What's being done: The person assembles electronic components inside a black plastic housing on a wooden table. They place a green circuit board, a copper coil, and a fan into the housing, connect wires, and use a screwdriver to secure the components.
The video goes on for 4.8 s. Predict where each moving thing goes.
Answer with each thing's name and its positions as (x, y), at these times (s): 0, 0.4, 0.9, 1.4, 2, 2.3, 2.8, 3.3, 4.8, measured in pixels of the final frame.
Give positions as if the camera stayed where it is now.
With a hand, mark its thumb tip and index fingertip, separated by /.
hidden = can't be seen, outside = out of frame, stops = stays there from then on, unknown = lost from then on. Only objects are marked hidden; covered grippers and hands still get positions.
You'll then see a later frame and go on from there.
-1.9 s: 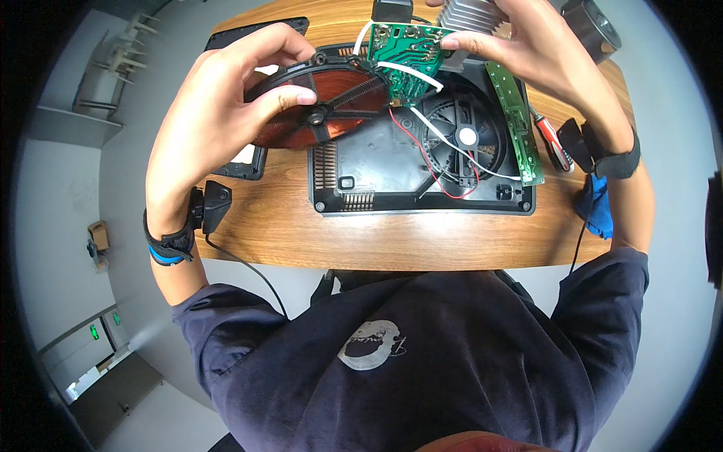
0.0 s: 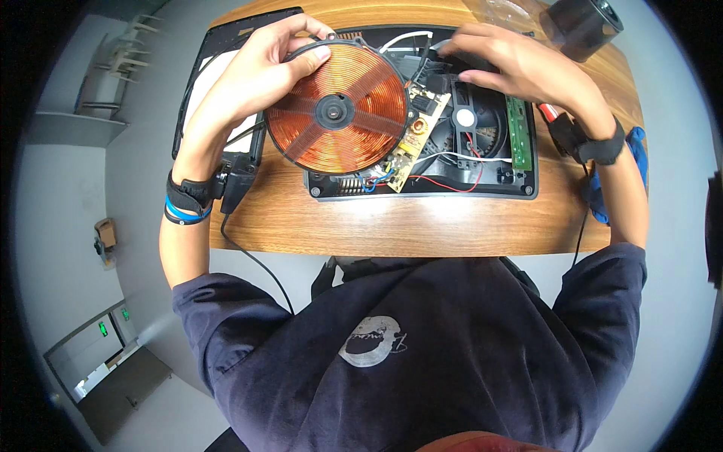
round copper induction coil: (334, 110) (348, 84) (368, 96) (360, 122) (366, 52) (349, 135) (333, 140) (341, 140) (326, 112)
main circuit board with heatsink: (417, 127) (417, 127) (417, 127) (414, 127) (412, 128) (411, 120) (390, 114) (392, 113) (394, 84)
long narrow control panel board: (520, 130) (520, 130) (531, 109) (527, 120) (527, 125) (541, 120) (518, 121) (523, 123) (532, 135)
left hand: (325, 55)/(329, 45) (339, 37)/(334, 32) (374, 82)/(409, 57) (386, 126)/(439, 94) (384, 125)/(439, 97) (388, 122)/(434, 83) (377, 115)/(402, 77) (378, 111)/(402, 78) (379, 75)/(392, 48)
right hand: (469, 76)/(448, 49) (534, 122)/(504, 103) (527, 156)/(513, 120) (520, 155)/(513, 135) (520, 154)/(513, 140) (539, 152)/(539, 139) (531, 160)/(525, 153) (525, 149)/(513, 137) (511, 82)/(529, 82)

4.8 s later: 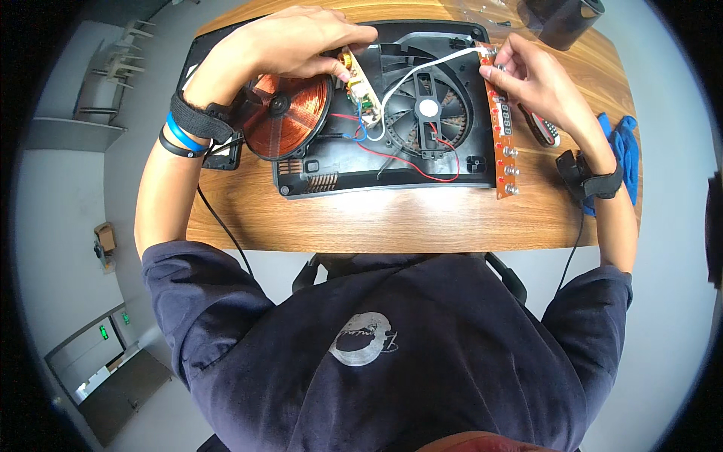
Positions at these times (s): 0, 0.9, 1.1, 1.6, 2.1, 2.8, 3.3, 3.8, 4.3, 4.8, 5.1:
round copper induction coil: (280, 107) (280, 107) (280, 107) (282, 119) (258, 121) (230, 110) (263, 117) (301, 130) (315, 115) (347, 103) (370, 100)
main circuit board with heatsink: (358, 81) (337, 58) (332, 55) (332, 52) (323, 56) (324, 62) (311, 74) (294, 89) (286, 106) (286, 95) (286, 88)
long narrow control panel board: (502, 122) (487, 103) (486, 104) (463, 129) stops
left hand: (343, 73)/(356, 46) (323, 42)/(316, 20) (298, 50)/(293, 15) (271, 110)/(269, 66) (284, 94)/(280, 73) (274, 107)/(274, 77) (288, 104)/(285, 85) (212, 154)/(268, 85) (341, 72)/(349, 64) (316, 50)/(320, 42) (306, 45)/(310, 29)
right hand: (481, 71)/(502, 69) (464, 59)/(481, 52) (473, 65)/(483, 53) (370, 50)/(366, 22) (316, 54)/(317, 46) (285, 75)/(274, 81) (325, 63)/(320, 65) (357, 119)/(344, 100) (371, 98)/(350, 75) (390, 56)/(368, 37) (407, 43)/(383, 27)

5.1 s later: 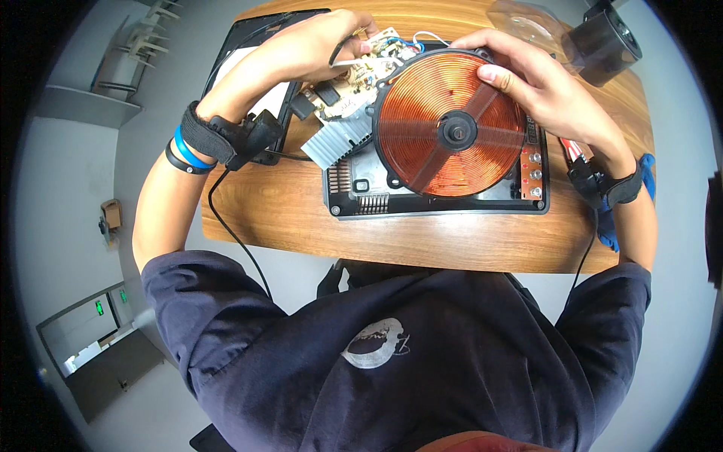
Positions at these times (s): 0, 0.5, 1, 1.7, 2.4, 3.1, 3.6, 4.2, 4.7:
round copper induction coil: (454, 129) (465, 130) (489, 123) (477, 115) (421, 93) (408, 120) (405, 124) (399, 122) (400, 120)
main circuit board with heatsink: (350, 93) (364, 110) (378, 111) (350, 175) stops
black power cord: (291, 157) (291, 157) (291, 157) (225, 161) (273, 207) (326, 240) (325, 241) (356, 265) (480, 51)
left hand: (367, 50)/(370, 34) (369, 71)/(377, 59) (387, 77)/(388, 66) (321, 185)/(310, 173) (388, 227)/(390, 210) (387, 169)/(444, 102) (362, 173)/(460, 121) (366, 157)/(451, 105) (367, 168)/(452, 103)
right hand: (480, 74)/(456, 51) (483, 75)/(463, 59) (494, 65)/(473, 56) (489, 54)/(469, 50) (441, 39)/(430, 48) (470, 103)/(467, 89) (418, 227)/(390, 214) (465, 214)/(462, 191) (550, 68)/(548, 68)

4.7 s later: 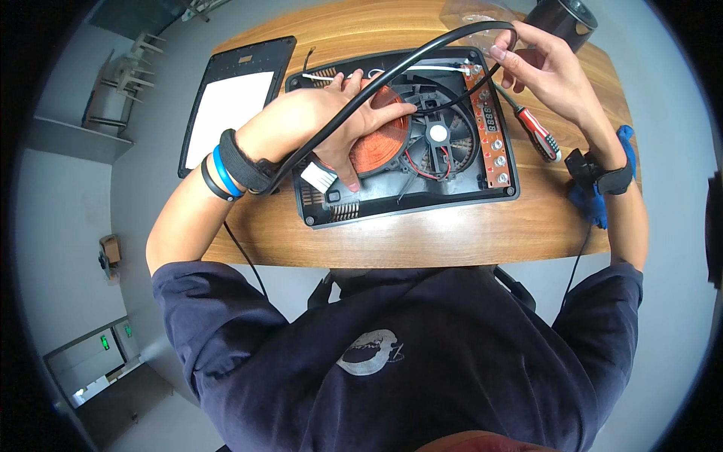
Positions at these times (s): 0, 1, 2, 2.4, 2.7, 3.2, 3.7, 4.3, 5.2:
round copper induction coil: (364, 130) (350, 140) stops
black power cord: (424, 51) (576, 61) outside (167, 51) (190, 144) (219, 146) (192, 119) stops
white ribbon cable: (433, 67) (433, 67) (433, 67) (433, 67) (390, 69) (393, 82) (396, 87) (382, 84) (384, 88)
left hand: (338, 180)/(412, 107) (477, 223)/(539, 194) (194, 22)/outside (164, 86)/(167, 65) (165, 125)/(164, 100) (209, 105)/(192, 95) (334, 58)/(342, 51) (291, 98)/(291, 88) (297, 99)/(298, 86)
right hand: (498, 53)/(497, 55) outside outside/(423, 8) (403, 15)/(387, 9) (399, 62)/(390, 60) (412, 82)/(404, 80) (420, 95)/(411, 90) (409, 92)/(404, 88) (409, 94)/(407, 90)

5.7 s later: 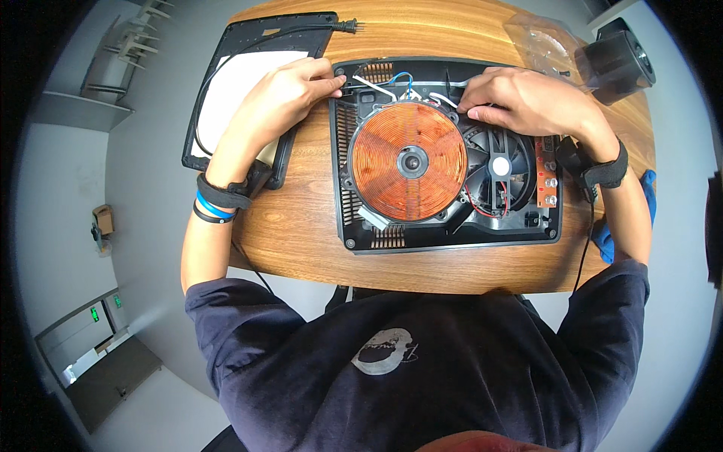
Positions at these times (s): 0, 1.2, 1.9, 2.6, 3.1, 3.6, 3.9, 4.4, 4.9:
round copper induction coil: (410, 162) (411, 163) (422, 145) (440, 105) (431, 112) (429, 126) (432, 129) (431, 141) (426, 175)
main circuit board with heatsink: (374, 217) (374, 217) (374, 217) (406, 191) (415, 201) (421, 212) (425, 210) (430, 134) (430, 134)
black power cord: (201, 99) (213, 157) stops
white ribbon cable: (451, 103) (479, 98) stops
left hand: (330, 92)/(342, 79) (377, 179)/(409, 122) (376, 205)/(416, 118) (368, 214)/(397, 178) (374, 210)/(418, 182) (383, 226)/(403, 187) (390, 224)/(407, 193) (377, 242)/(386, 202) (389, 232)/(434, 93)
right hand: (476, 116)/(468, 107) (486, 145)/(473, 121) (446, 123)/(428, 77) (463, 65)/(442, 64) (452, 65)/(441, 72) (456, 75)/(442, 75) (459, 81)/(442, 76) (459, 89)/(442, 76) (461, 113)/(439, 104)

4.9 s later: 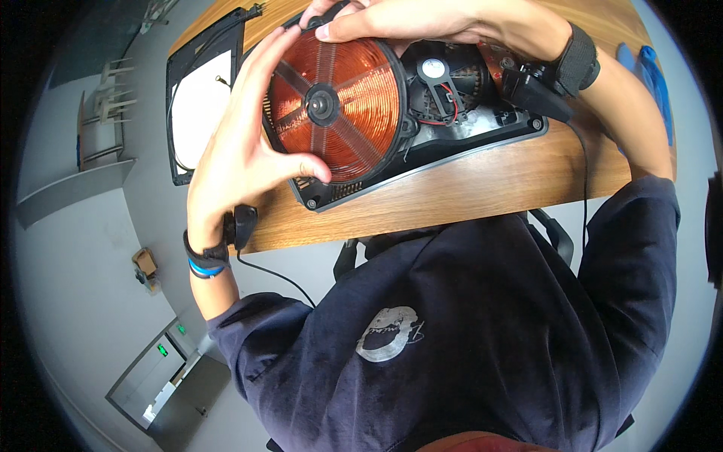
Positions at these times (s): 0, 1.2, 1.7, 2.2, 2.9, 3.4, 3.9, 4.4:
round copper induction coil: (330, 107) (323, 115) (319, 114) (315, 111) (316, 101) (320, 114) (345, 91) (348, 90)
left hand: (330, 176)/(298, 31) (274, 42)/(282, 72) (263, 45)/(270, 77) (254, 36)/(268, 75) (251, 9)/(262, 57) (278, 35)/(291, 60) (339, 48)/(329, 27) (347, 131)/(351, 39)
right hand: (329, 33)/(325, 36) (445, 124)/(439, 109) (438, 92)/(416, 76) (352, 60)/(318, 40) (350, 33)/(359, 27) (345, 40)/(345, 42) (385, 13)/(367, 14) (410, 76)/(385, 59)

